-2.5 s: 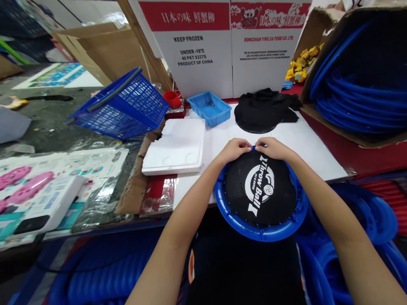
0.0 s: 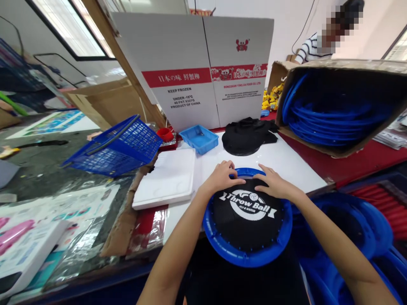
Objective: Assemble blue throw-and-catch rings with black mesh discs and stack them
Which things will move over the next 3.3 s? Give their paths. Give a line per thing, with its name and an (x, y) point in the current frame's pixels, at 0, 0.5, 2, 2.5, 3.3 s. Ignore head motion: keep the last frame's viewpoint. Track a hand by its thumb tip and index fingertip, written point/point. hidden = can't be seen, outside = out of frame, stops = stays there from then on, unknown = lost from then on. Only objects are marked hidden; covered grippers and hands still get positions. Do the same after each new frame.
left hand: (245, 183)/(238, 181) (238, 173)/(239, 174) (241, 171)/(241, 167) (243, 171)/(243, 173) (245, 183)/(247, 182)
right hand: (257, 188)/(253, 179) (259, 174)/(258, 176) (257, 173)/(258, 176) (255, 174)/(254, 175) (249, 179)/(246, 182)

